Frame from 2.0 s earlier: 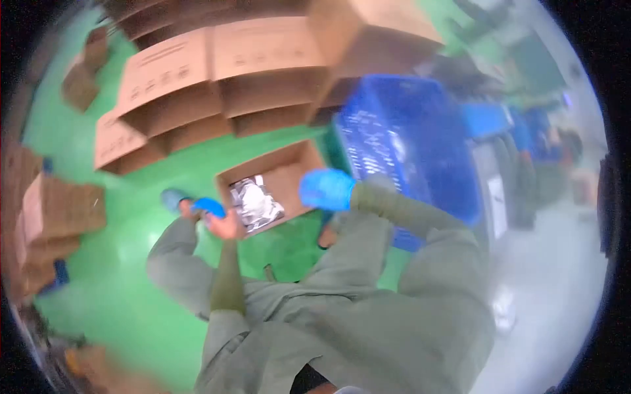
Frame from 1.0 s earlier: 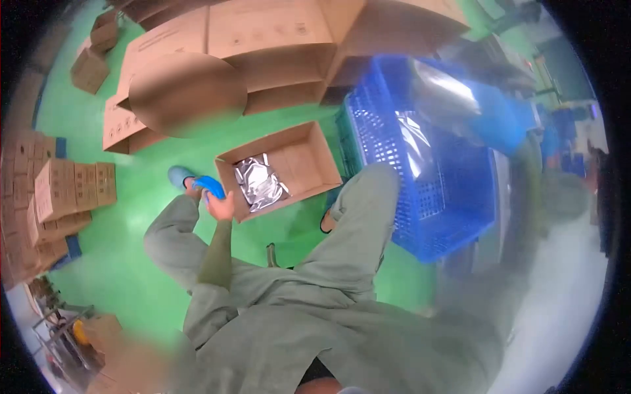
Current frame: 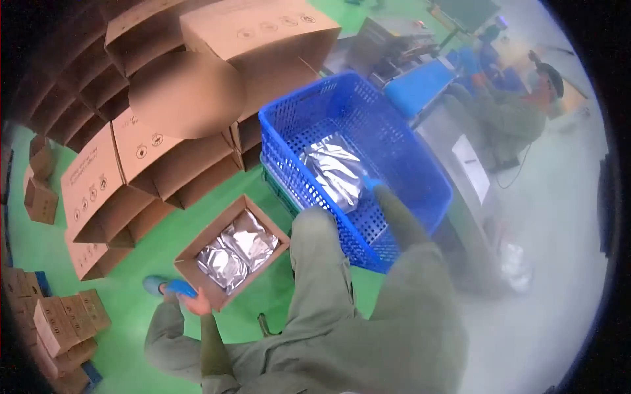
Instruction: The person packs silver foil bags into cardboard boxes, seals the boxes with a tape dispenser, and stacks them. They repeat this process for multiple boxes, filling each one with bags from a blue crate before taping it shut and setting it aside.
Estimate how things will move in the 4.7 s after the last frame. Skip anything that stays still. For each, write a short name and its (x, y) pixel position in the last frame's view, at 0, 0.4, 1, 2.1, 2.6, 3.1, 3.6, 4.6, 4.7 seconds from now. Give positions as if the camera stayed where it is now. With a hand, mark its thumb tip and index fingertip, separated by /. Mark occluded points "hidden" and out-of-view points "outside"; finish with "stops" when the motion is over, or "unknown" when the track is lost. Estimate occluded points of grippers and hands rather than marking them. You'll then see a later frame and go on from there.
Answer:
silver foil bag: (335, 169) (338, 163) (289, 165) (223, 263) stops
silver foil bag: hidden (324, 190) hidden (316, 176) (361, 141) (235, 232) (250, 239) stops
silver foil bag: hidden hidden hidden (423, 77) (423, 77) (423, 77) (423, 77) (370, 117) (360, 117)
left hand: (200, 288)/(178, 293) (199, 292)/(178, 294) (200, 286)/(186, 291) (199, 288)/(181, 292) (198, 281)/(188, 286) (200, 285)/(191, 291) (198, 284)/(183, 285) (201, 282)/(190, 286) (198, 282)/(186, 290)
right hand: (356, 176)/(361, 179) (356, 162)/(356, 167) (295, 193)/(287, 173) (323, 194)/(328, 194) (377, 168)/(373, 157) (230, 249)/(208, 241) (367, 170)/(371, 171) (358, 145)/(358, 119) (338, 160)/(330, 126)

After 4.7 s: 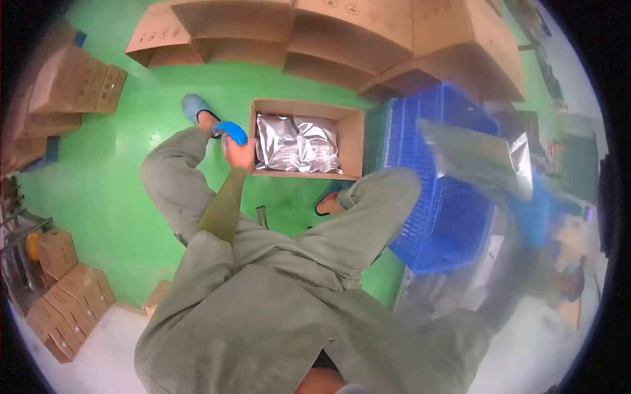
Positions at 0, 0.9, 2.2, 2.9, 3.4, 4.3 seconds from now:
blue tape dispenser: (230, 133) (235, 133) (223, 144) (219, 145) (229, 142) (226, 161)
cardboard box: (307, 139) (309, 142) (288, 137) (284, 139) (301, 141) (294, 148)
silver foil bag: (478, 160) (280, 142) (277, 146) (277, 146) (277, 146) hidden
silver foil bag: hidden hidden (534, 194) (522, 192) (487, 219) (285, 145)
left hand: (250, 139)/(230, 136) (258, 144)/(234, 137) (241, 148)/(235, 138) (234, 150)/(227, 142) (247, 151)/(232, 140) (249, 163)/(227, 162)
right hand: (506, 186)/(517, 166) (263, 154)/(269, 127) (514, 221)/(508, 224) (531, 211)/(536, 204) (504, 233)/(515, 215) (301, 161)/(317, 145)

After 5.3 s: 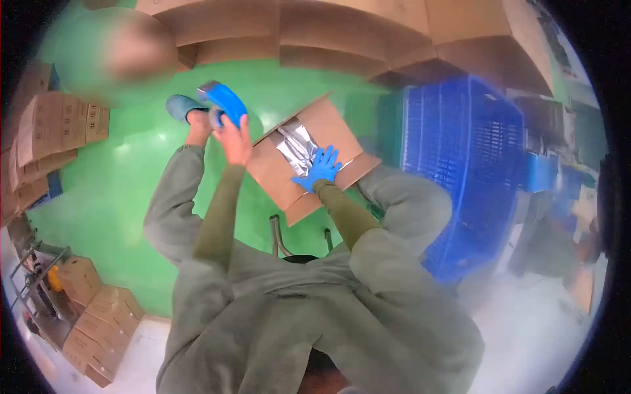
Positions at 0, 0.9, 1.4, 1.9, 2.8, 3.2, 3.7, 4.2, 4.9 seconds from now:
blue tape dispenser: (224, 103) (272, 144) (282, 146) (303, 117) (243, 172) (257, 168) (233, 137) (212, 132) (131, 189)
cardboard box: (312, 160) (298, 128) (298, 118) (298, 118) (295, 117) (298, 116) (295, 113) (298, 121) (298, 121)
cardboard box: (488, 47) (488, 47) (488, 47) (488, 47) (488, 47) (488, 47) (488, 47) (481, 6) outside
left hand: (249, 124)/(234, 118) (274, 150)/(269, 155) (278, 153)/(269, 155) (303, 125)/(295, 131) (247, 174)/(241, 176) (260, 162)/(253, 177) (235, 133)/(245, 143) (210, 134)/(218, 143) (135, 198)/(143, 195)
right hand: (295, 181)/(322, 152) (291, 107)/(299, 82) (302, 125)/(290, 133) (361, 69)/(356, 69) (303, 79)/(334, 64) (269, 124)/(289, 97) (339, 99)/(355, 99) (484, 34)/(493, 42) (450, 188)/(457, 174)

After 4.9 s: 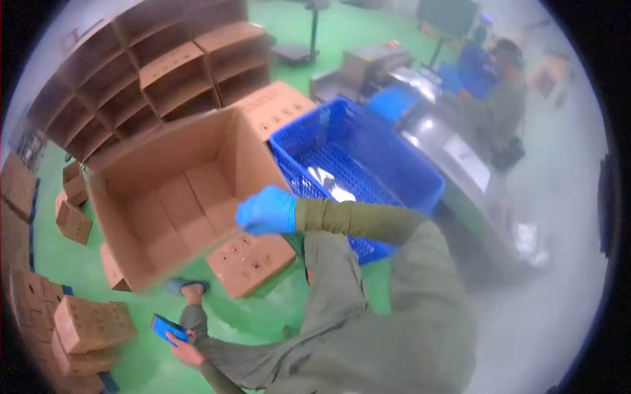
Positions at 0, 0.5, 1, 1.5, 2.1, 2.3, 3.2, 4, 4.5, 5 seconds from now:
blue tape dispenser: (169, 330) (183, 299) (179, 298) (178, 288) (179, 288) (180, 287) (179, 289) (174, 290) (174, 298) (171, 295)
cardboard box: (187, 197) (239, 268) (240, 272) (245, 258) (250, 266) (248, 267) (256, 274) (244, 262) (237, 268) (232, 268)
silver foil bag: (330, 185) (330, 185) (330, 196) (306, 155) (242, 277) stops
silver foil bag: (416, 84) (416, 84) (416, 84) (416, 84) (416, 84) (329, 186) (248, 185) (264, 253) stops
silver foil bag: hidden hidden hidden hidden hidden hidden hidden (409, 90) (409, 90) (389, 109)
left hand: (172, 332)/(178, 335) (199, 296)/(192, 295) (193, 297)/(188, 293) (194, 286)/(189, 288) (196, 287)/(189, 286) (196, 284)/(190, 284) (196, 284)/(189, 288) (189, 286)/(179, 288) (187, 292)/(182, 292) (184, 288)/(175, 291)
right hand: (249, 228)/(249, 221) (324, 197)/(324, 197) (340, 198)/(347, 199) (326, 140)/(320, 121) (316, 170)/(318, 174) (349, 204)/(347, 212) (293, 157)/(288, 135) (285, 234)/(289, 230) (312, 182)/(317, 172) (405, 104)/(404, 102)

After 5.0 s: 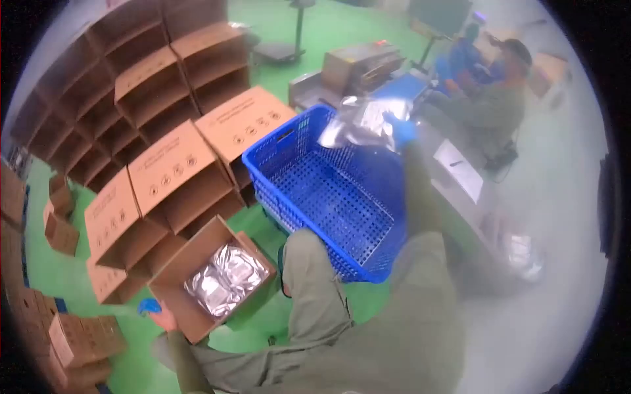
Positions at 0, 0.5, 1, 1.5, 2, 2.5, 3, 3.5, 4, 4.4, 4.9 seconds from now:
silver foil bag: (365, 123) (239, 219) (193, 301) (207, 292) stops
silver foil bag: hidden hidden hidden hidden (398, 97) (398, 97) (398, 97) (346, 135) (139, 318) (170, 307) (222, 274)
right hand: (386, 115)/(387, 111) (268, 189)/(264, 171) (222, 317)/(217, 307) (210, 322)/(215, 309) (313, 237)/(324, 221) (333, 239)/(338, 230) (403, 130)/(413, 130) (382, 117)/(381, 114) (245, 228)/(225, 191) (189, 282)/(190, 270) (235, 291)/(211, 272)

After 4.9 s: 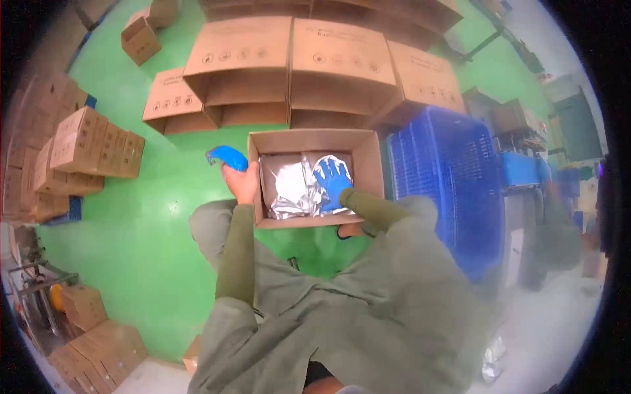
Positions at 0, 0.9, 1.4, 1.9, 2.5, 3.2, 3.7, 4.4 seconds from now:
cardboard box: (315, 177) (314, 173) (311, 168) (302, 170) (310, 171) (315, 172) (320, 176) (306, 166)
silver foil bag: hidden (571, 203) (571, 203) (571, 203) (516, 211) (293, 198) (291, 179) (306, 188)
right hand: (325, 203)/(319, 170) (358, 210)/(365, 214) (408, 220)/(404, 211) (525, 194)/(522, 201) (489, 199)/(496, 195) (319, 224)/(309, 204) (280, 213)/(273, 183) (363, 213)/(382, 188)

